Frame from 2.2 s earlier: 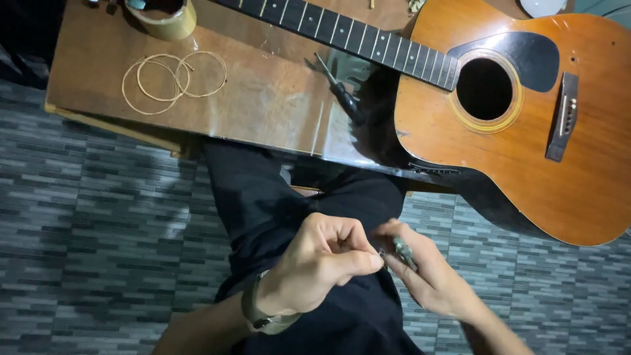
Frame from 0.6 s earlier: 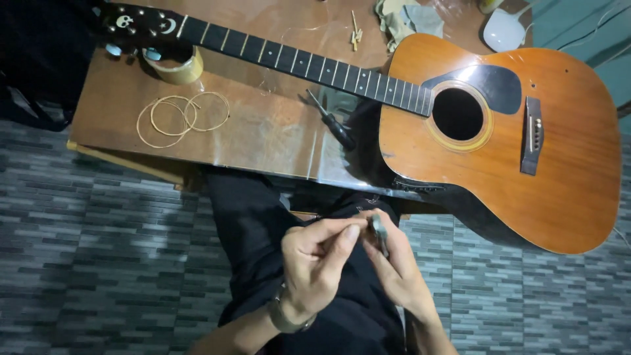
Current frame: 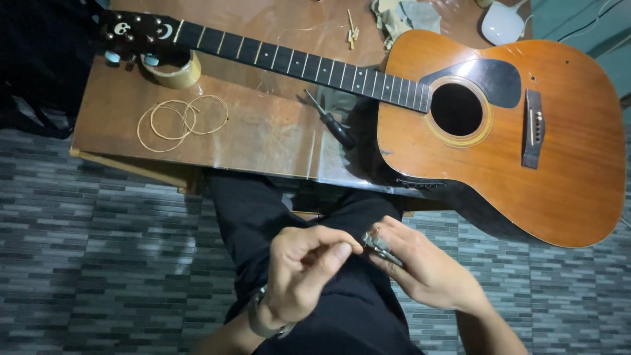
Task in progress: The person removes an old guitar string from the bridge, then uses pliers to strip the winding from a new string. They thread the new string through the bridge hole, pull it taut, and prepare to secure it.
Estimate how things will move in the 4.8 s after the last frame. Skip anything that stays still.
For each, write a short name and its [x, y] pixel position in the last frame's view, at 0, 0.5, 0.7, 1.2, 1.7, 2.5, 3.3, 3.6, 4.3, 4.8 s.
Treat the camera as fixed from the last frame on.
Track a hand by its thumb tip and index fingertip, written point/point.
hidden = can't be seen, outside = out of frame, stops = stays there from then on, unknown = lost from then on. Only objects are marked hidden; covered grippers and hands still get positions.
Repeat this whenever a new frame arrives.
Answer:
metal pliers: [382, 249] [361, 238] [366, 243] [377, 252] [379, 250] [385, 251] [382, 250] [377, 240] [402, 236] [385, 268]
thin uncoiled guitar string: [364, 244] [357, 228] [356, 229] [365, 235] [362, 240] [370, 238] [366, 235] [365, 233] [363, 225] [367, 247]
left hand: [345, 246]/[360, 253] [343, 228]/[354, 240] [341, 228]/[352, 241] [350, 240]/[365, 247] [352, 246]/[362, 241] [358, 249]/[369, 241] [367, 247]/[361, 229] [359, 235]/[357, 223] [345, 233]/[361, 240] [345, 246]/[353, 262]
right hand: [368, 256]/[371, 260] [345, 243]/[334, 241] [351, 246]/[352, 253] [358, 262]/[353, 278] [368, 256]/[375, 272] [370, 259]/[364, 268] [369, 256]/[388, 268] [388, 245]/[383, 226] [395, 239]/[390, 214] [389, 289]/[365, 301]

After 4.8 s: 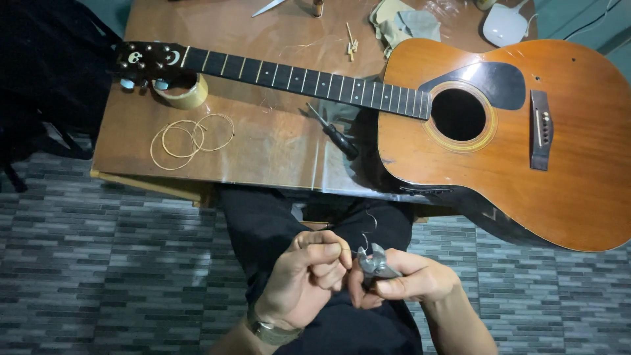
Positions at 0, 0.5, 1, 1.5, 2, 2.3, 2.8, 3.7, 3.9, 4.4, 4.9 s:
metal pliers: [378, 268] [384, 234] [398, 219] [396, 223] [391, 237] [372, 237] [380, 225] [389, 231] [386, 234] stops
thin uncoiled guitar string: [360, 248] [367, 233] [369, 230] [385, 206] [371, 222] [360, 220] [362, 227] [364, 232] [367, 232] [356, 227] [364, 237]
left hand: [339, 248]/[346, 263] [342, 240]/[355, 250] [357, 245]/[367, 251] [383, 234]/[385, 209] [361, 227]/[359, 236] [355, 221]/[349, 237] [360, 230]/[348, 247] [359, 237]/[350, 249] [365, 241]/[354, 255] [356, 233]/[349, 249] [358, 235]/[354, 244]
right hand: [380, 289]/[360, 302] [379, 239]/[378, 246] [390, 219]/[400, 240] [392, 229]/[404, 221] [385, 243]/[389, 258] [358, 243]/[355, 216] [376, 220]/[399, 190] [378, 249]/[381, 269] [374, 242]/[376, 250] [406, 217]/[411, 198] [402, 212]/[406, 200]

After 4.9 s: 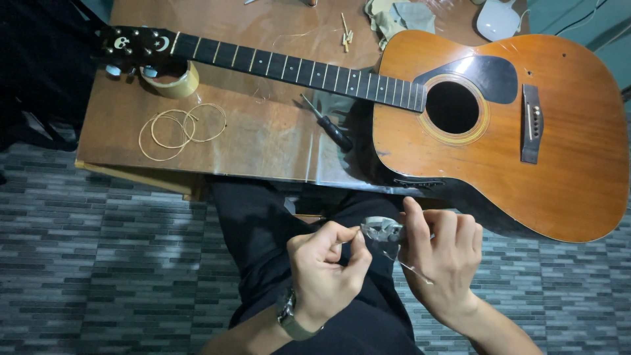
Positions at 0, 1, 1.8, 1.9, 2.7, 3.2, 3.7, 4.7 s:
metal pliers: [386, 231] [396, 242] [399, 245] [400, 254] [392, 250] [405, 231] [389, 229] [382, 257]
thin uncoiled guitar string: [367, 235] [375, 248] [382, 264] [383, 267] [375, 267] [372, 233] [362, 223] [369, 262]
left hand: [361, 234]/[358, 242] [367, 257]/[360, 266] [367, 281]/[365, 289] [368, 285]/[366, 295] [368, 280]/[366, 289] [365, 242]/[362, 255] [357, 229]/[355, 247] [361, 273]/[365, 281]
right hand: [405, 210]/[409, 198] [384, 252]/[370, 246] [388, 258]/[378, 268] [389, 267]/[375, 273] [376, 259]/[379, 268] [413, 236]/[394, 223] [392, 241]/[379, 211] [366, 250]/[374, 260]

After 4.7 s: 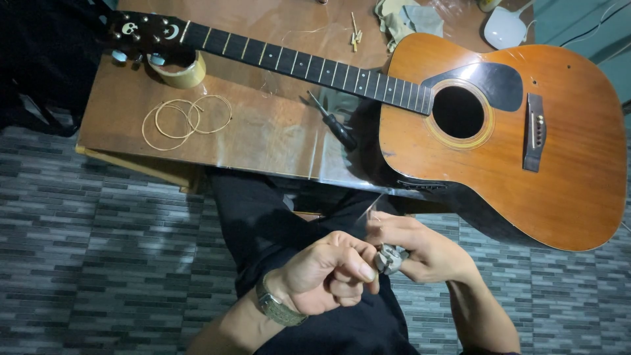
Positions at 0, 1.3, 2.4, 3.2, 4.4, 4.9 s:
metal pliers: [390, 258] [389, 249] [383, 233] [393, 241] [428, 252] [439, 260]
thin uncoiled guitar string: [378, 263] [380, 241] [373, 222] [385, 246] [387, 246] [397, 258]
left hand: [369, 274]/[374, 282] [371, 236]/[370, 243] [365, 229]/[363, 233] [377, 244]/[364, 248] [364, 242]/[349, 256] [369, 249]/[354, 258]
right hand: [375, 251]/[382, 261] [372, 255]/[374, 264] [369, 236]/[361, 215] [384, 216]/[389, 205] [412, 258]/[390, 246] [419, 265]/[400, 249]

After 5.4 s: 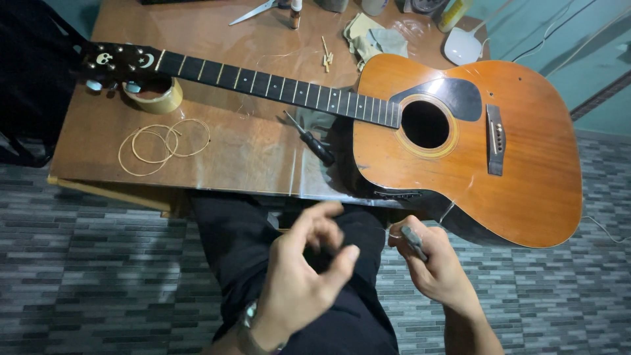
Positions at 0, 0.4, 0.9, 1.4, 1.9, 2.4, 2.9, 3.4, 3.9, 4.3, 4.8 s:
metal pliers: [413, 243] [407, 241] [387, 237] [392, 227] [397, 238] [398, 259] [395, 258] [391, 263] [390, 252] [393, 271] [392, 276]
thin uncoiled guitar string: [396, 236] [395, 234] [374, 223] [375, 231] [378, 245] [383, 262] [381, 255] [381, 260] [378, 255] [382, 284] [379, 286]
left hand: [351, 250]/[341, 211] [386, 235]/[382, 241] [372, 228]/[362, 244] [371, 236]/[364, 249] [376, 249]/[366, 260] [382, 266]/[365, 277] [380, 260]/[368, 269] [377, 262]/[360, 272] [370, 259]/[353, 258] [372, 277]/[350, 276] [374, 277]/[348, 275]
right hand: [404, 239]/[397, 249] [392, 239]/[396, 256] [377, 243]/[368, 238] [410, 216]/[404, 194] [404, 210]/[406, 206] [389, 278]/[402, 290] [392, 263]/[384, 254] [376, 269]/[364, 255] [385, 249]/[373, 220] [381, 268]/[365, 250] [377, 272]/[372, 241]

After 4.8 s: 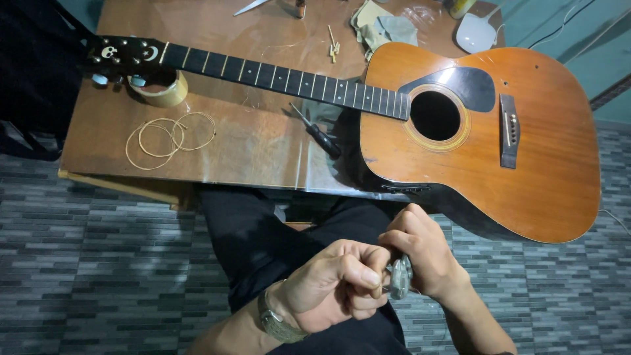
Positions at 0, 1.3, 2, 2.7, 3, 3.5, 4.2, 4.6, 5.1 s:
metal pliers: [399, 276] [408, 268] [411, 272] [411, 274] [417, 288] [404, 281] [413, 281] [411, 284] [411, 289]
thin uncoiled guitar string: [385, 287] [383, 278] [383, 278] [384, 280] [389, 306] [391, 289] [393, 287] [398, 289] [397, 291]
left hand: [379, 279]/[353, 276] [373, 270]/[355, 277] [374, 269]/[350, 274] [377, 271]/[350, 274] [377, 300]/[359, 299] [378, 290]/[357, 287] [371, 291]/[360, 308] [359, 302]/[358, 317] [364, 300]/[359, 317]
right hand: [383, 272]/[379, 239] [414, 236]/[418, 225] [421, 243]/[426, 230] [431, 234]/[432, 243] [433, 257]/[416, 238] [399, 283]/[373, 258] [403, 287]/[383, 264] [400, 282]/[381, 274] [401, 279]/[389, 285]

